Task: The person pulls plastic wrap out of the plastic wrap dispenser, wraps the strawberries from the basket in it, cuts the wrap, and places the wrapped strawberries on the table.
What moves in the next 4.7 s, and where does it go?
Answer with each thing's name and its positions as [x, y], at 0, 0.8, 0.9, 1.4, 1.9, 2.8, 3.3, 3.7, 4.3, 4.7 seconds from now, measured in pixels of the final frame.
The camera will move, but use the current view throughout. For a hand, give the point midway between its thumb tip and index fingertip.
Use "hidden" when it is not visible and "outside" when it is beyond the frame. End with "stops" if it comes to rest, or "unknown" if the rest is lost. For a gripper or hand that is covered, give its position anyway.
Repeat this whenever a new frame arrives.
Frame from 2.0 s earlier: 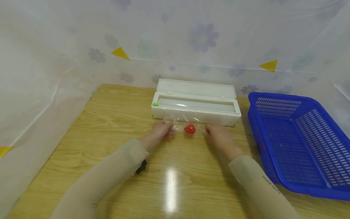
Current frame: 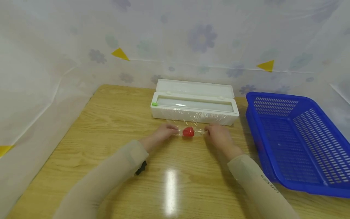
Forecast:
left hand: [180, 130] [167, 125] [167, 126] [164, 120] [158, 123] [157, 116] [158, 114] stops
right hand: [209, 133] [221, 125] [221, 126] [223, 125] [226, 128] [230, 120] [230, 120] [232, 121] [229, 120] [236, 117]

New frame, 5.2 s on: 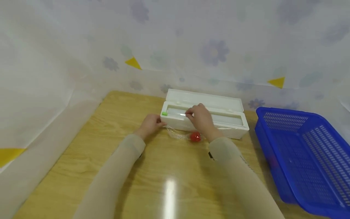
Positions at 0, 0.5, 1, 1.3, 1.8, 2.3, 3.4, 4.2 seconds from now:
clear plastic wrap sheet: hidden [178, 134] [179, 135] [179, 135] [180, 135] [186, 136] [193, 135] [196, 134]
green slide cutter: [165, 114] [165, 114] [166, 115] [167, 115] [169, 116] [177, 116] [193, 118] [202, 119]

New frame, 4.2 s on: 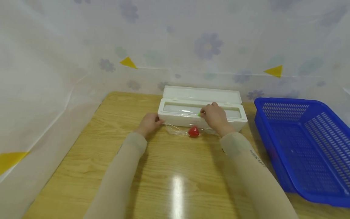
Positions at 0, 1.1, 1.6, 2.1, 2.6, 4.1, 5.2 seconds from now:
green slide cutter: [200, 114] [221, 116] [224, 116] [238, 117] [238, 116] [239, 118] [243, 117]
left hand: [165, 120] [164, 121] [165, 120] [164, 121] [164, 120] [159, 120] [167, 132]
right hand: [202, 114] [223, 116] [227, 116] [239, 116] [242, 117] [239, 118] [227, 131]

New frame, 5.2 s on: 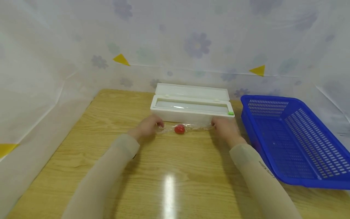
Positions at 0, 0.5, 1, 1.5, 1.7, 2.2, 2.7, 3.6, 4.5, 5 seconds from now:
red strawberry: [179, 129] [181, 130] [180, 130] [181, 130] [181, 130] [181, 130] [182, 131] [187, 126] [185, 124] [182, 120]
left hand: [160, 128] [160, 124] [171, 130] [170, 133] [174, 135] [175, 133] [175, 134] [184, 129] [188, 122] [186, 117]
right hand: [216, 127] [216, 128] [213, 129] [212, 133] [210, 133] [204, 128] [196, 127] [194, 129] [192, 125] [194, 122]

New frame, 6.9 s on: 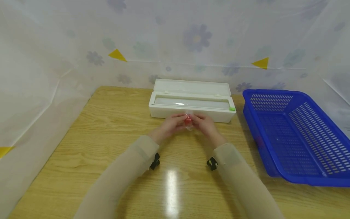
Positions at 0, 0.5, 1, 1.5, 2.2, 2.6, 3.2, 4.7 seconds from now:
red strawberry: [188, 120] [187, 118] [186, 117] [187, 116] [187, 119] [187, 119] [184, 118] [131, 114]
clear plastic wrap sheet: [188, 121] [187, 117] [187, 117] [187, 115] [188, 119] [187, 119] [185, 119] [132, 114]
left hand: [189, 116] [188, 114] [186, 113] [186, 113] [186, 116] [185, 116] [182, 116] [133, 110]
right hand: [192, 115] [191, 113] [191, 115] [192, 114] [193, 117] [193, 118] [195, 117] [214, 127]

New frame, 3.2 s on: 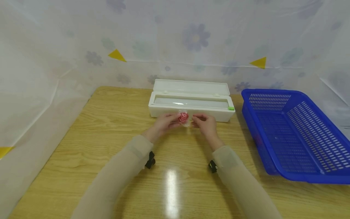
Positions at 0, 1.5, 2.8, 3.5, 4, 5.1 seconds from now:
red strawberry: [183, 117] [131, 114] [136, 115] hidden hidden [134, 113]
clear plastic wrap sheet: [184, 119] [132, 114] [136, 113] hidden hidden [133, 113]
left hand: [181, 115] [133, 110] [134, 108] [151, 104] [154, 104] [162, 99]
right hand: [195, 117] [213, 127] [219, 124] [226, 116] [228, 113] [227, 106]

